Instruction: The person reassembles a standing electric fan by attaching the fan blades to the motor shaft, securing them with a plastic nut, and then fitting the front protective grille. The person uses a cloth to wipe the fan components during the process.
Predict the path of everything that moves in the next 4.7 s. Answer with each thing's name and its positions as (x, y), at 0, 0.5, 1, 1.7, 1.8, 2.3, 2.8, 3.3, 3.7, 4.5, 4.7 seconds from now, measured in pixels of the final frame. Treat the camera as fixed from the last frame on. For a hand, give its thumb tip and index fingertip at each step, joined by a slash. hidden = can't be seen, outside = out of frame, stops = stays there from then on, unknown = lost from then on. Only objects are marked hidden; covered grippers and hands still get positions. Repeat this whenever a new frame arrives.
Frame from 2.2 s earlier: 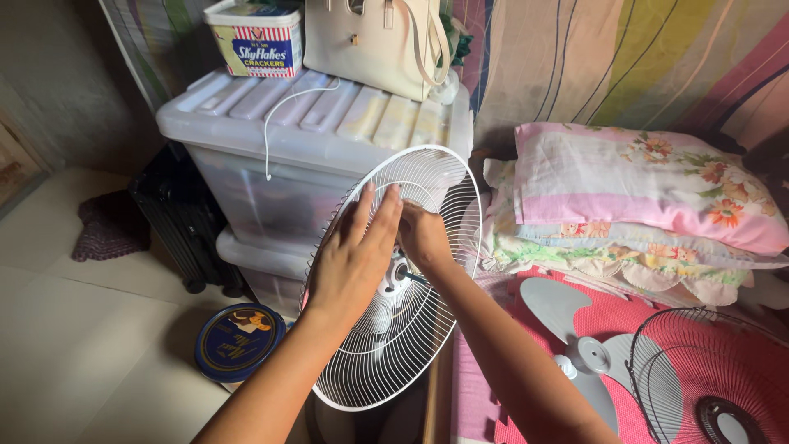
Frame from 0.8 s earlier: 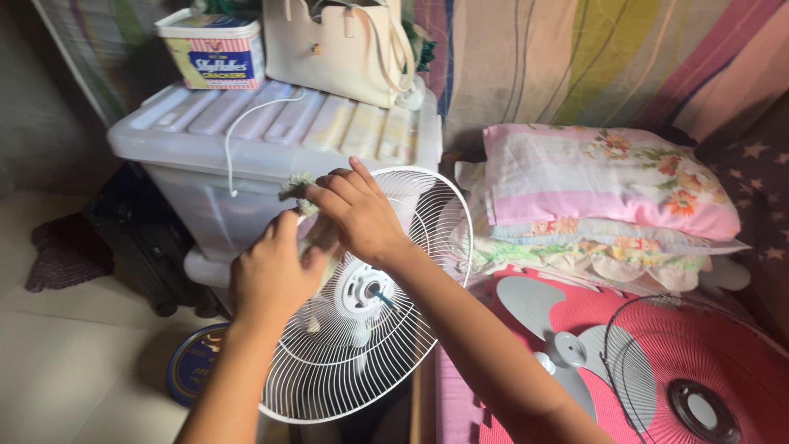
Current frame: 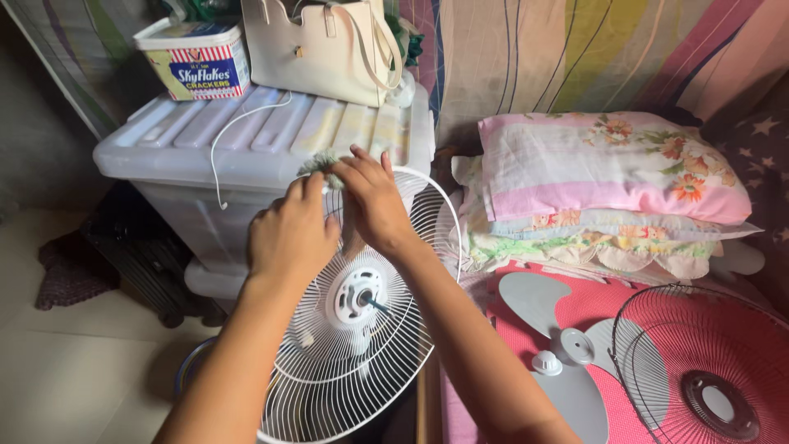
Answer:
small beige wiping cloth: (338, 197) (360, 185) (440, 206) (379, 164) (354, 163) (433, 199) (413, 210) (446, 260) (392, 280) (561, 371) (599, 389)
left hand: (332, 221)/(314, 178) (338, 221)/(330, 181) (330, 214)/(359, 159) (361, 224)/(347, 159) (355, 223)/(339, 162) (355, 228)/(347, 170) (350, 230)/(342, 173) (346, 229)/(344, 167) (349, 235)/(335, 166) (432, 289)/(439, 232) (490, 307)/(474, 258)
right hand: (350, 192)/(336, 166) (362, 187)/(351, 157) (439, 205)/(445, 187) (379, 170)/(378, 149) (369, 181)/(363, 157) (436, 193)/(441, 176) (418, 186)/(415, 166) (450, 252)/(459, 238) (386, 287)/(379, 276) (546, 319)/(551, 306) (577, 342)/(579, 332)

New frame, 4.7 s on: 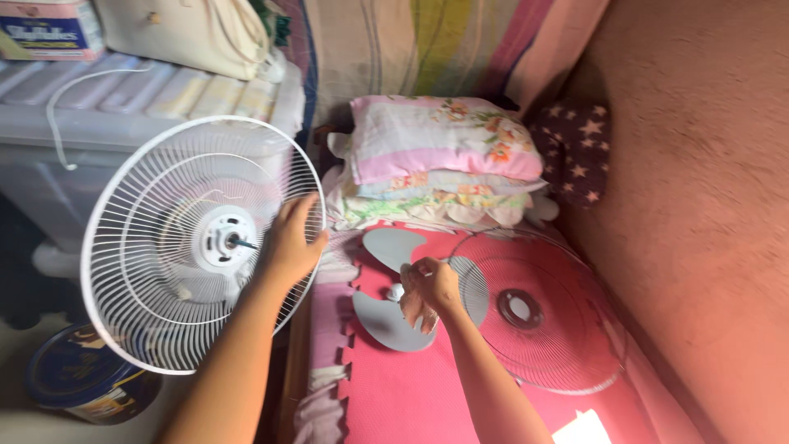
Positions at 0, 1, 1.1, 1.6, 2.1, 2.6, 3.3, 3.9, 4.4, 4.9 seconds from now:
small beige wiping cloth: (417, 300) (437, 358) stops
gray three-blade fan propeller: (417, 280) (417, 280) (417, 280) (417, 280) (411, 282) (417, 278) (393, 257) (355, 258) (285, 261) (261, 251)
left hand: (325, 230)/(313, 192) (354, 293)/(339, 262) (360, 290)/(346, 261) (365, 306)/(360, 285) (369, 322)/(367, 296) (375, 282)/(367, 280) (351, 228)/(344, 212) (283, 242)/(272, 221) (168, 253)/(139, 205) (178, 165)/(146, 122)
right hand: (411, 273)/(414, 267) (438, 332)/(446, 313) (432, 331)/(442, 311) (424, 306)/(436, 288) (412, 296)/(407, 267) (417, 301)/(412, 264) (384, 280)/(401, 237) (343, 282)/(372, 240) (274, 285)/(302, 241) (250, 278)/(277, 232)

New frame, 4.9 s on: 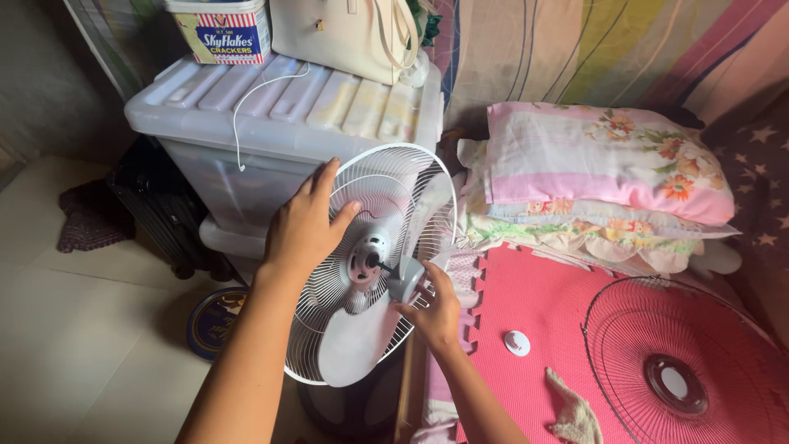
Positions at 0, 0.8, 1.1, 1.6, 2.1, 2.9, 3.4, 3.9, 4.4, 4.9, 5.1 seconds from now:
gray three-blade fan propeller: (406, 279) (401, 269) (398, 269) (395, 270) (387, 264) (395, 269) (392, 265) (393, 271) (398, 269) (393, 266) (391, 267)
left hand: (357, 202)/(332, 157) (347, 194)/(348, 172) (349, 204)/(349, 173) (338, 204)/(342, 170) (356, 229)/(341, 164) (349, 221)/(338, 164) (353, 224)/(337, 164) (343, 218)/(343, 168) (351, 226)/(344, 164) (360, 238)/(352, 175) (359, 240)/(353, 175)
right hand: (394, 306)/(423, 261) (381, 283)/(410, 264) (382, 269)/(400, 284) (378, 288)/(412, 254) (381, 285)/(387, 252) (392, 263)/(412, 240) (384, 276)/(407, 256) (384, 303)/(394, 260) (389, 279)/(419, 254) (377, 281)/(405, 246) (384, 265)/(410, 257)

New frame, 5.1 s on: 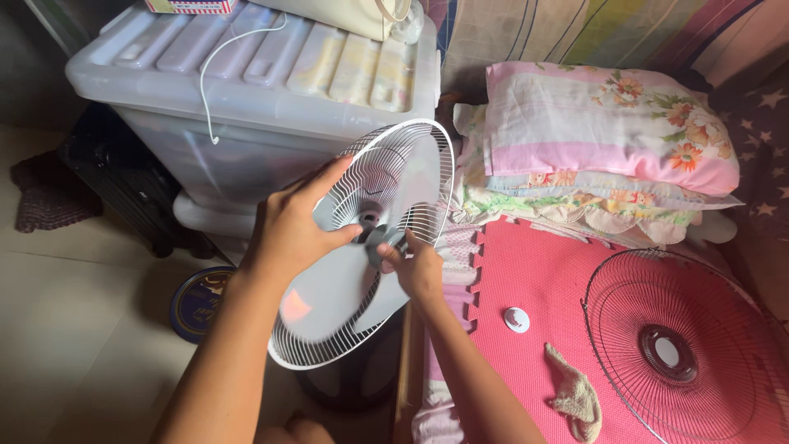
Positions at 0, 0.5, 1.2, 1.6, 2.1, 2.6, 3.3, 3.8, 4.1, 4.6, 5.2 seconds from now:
standing fan with white wire rear grille: (361, 243) (362, 256) (360, 251) (358, 252) (361, 249) (359, 252) (359, 251) (364, 247) (370, 236) (353, 233) (361, 223)
gray three-blade fan propeller: (387, 248) (393, 255) (393, 251) (393, 253) (393, 246) (388, 255) (391, 246) (392, 249) (389, 244) (382, 240) (377, 230)
left hand: (356, 229)/(346, 154) (346, 222)/(335, 149) (356, 206)/(333, 146) (364, 204)/(335, 149) (366, 202)/(339, 148) (369, 203)/(338, 148) (335, 185)/(332, 140) (344, 192)/(334, 142) (352, 166)/(335, 127) (362, 175)/(350, 131) (353, 181)/(354, 128)
right hand: (379, 247)/(407, 236) (388, 276)/(413, 236) (384, 275)/(409, 228) (378, 272)/(411, 228) (380, 276)/(393, 240) (383, 285)/(393, 235) (390, 237)/(394, 256) (386, 279)/(385, 232) (374, 274)/(380, 225) (363, 261)/(385, 213) (361, 228)/(397, 217)

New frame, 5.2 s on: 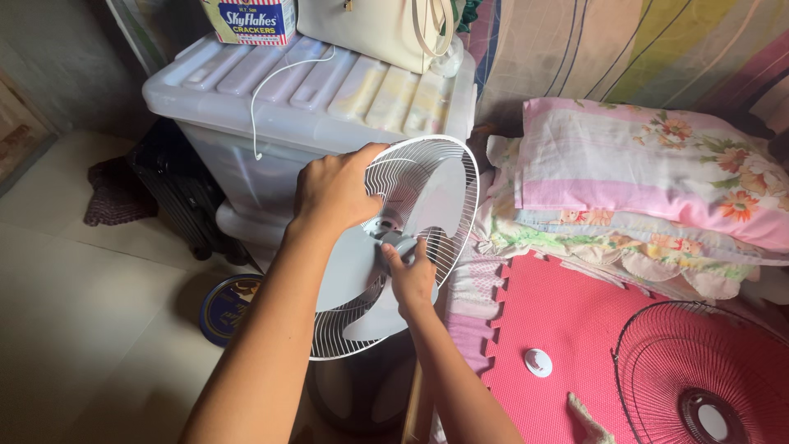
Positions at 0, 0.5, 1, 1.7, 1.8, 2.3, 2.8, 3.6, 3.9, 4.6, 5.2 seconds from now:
standing fan with white wire rear grille: (380, 243) (381, 265) (377, 270) (381, 277) (374, 275) (374, 275) (372, 276) (378, 275) (377, 273) (372, 270) (372, 277)
gray three-blade fan propeller: (399, 252) (414, 270) (407, 275) (412, 279) (410, 276) (403, 283) (409, 281) (414, 284) (410, 276) stops
left hand: (376, 201)/(381, 149) (372, 201)/(371, 156) (401, 236)/(378, 166) (411, 233)/(376, 166) (403, 234)/(374, 166) (392, 236)/(370, 165) (391, 235)/(366, 164) (387, 233)/(372, 171) (388, 236)/(373, 168) (398, 229)/(372, 163) (417, 221)/(372, 162)
right hand: (383, 249)/(421, 241) (390, 287)/(420, 265) (397, 278)/(419, 275) (396, 285)/(429, 266) (401, 267)/(418, 279) (393, 303)/(406, 262) (401, 296)/(439, 264) (393, 314)/(434, 267) (393, 284)/(435, 259) (396, 297)/(430, 260) (394, 297)/(418, 254)

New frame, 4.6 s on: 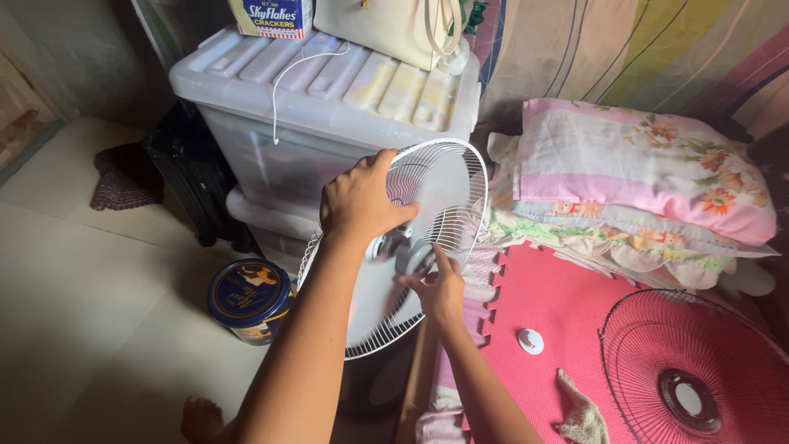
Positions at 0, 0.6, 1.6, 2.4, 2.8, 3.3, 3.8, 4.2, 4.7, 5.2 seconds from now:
left hand: (414, 210)/(393, 152) (431, 202)/(392, 150) (425, 195)/(390, 153) (423, 196)/(390, 153) (419, 195)/(389, 156) (425, 202)/(394, 159) (423, 202)/(389, 155) (427, 201)/(391, 155) (423, 207)/(390, 157) (413, 204)/(387, 162)
right hand: (404, 278)/(436, 246) (403, 278)/(426, 239) (411, 253)/(420, 270) (421, 301)/(446, 258) (431, 282)/(446, 245) (405, 282)/(403, 245) (407, 243)/(424, 246) (419, 270)/(442, 251) (399, 277)/(421, 234) (412, 271)/(438, 241)

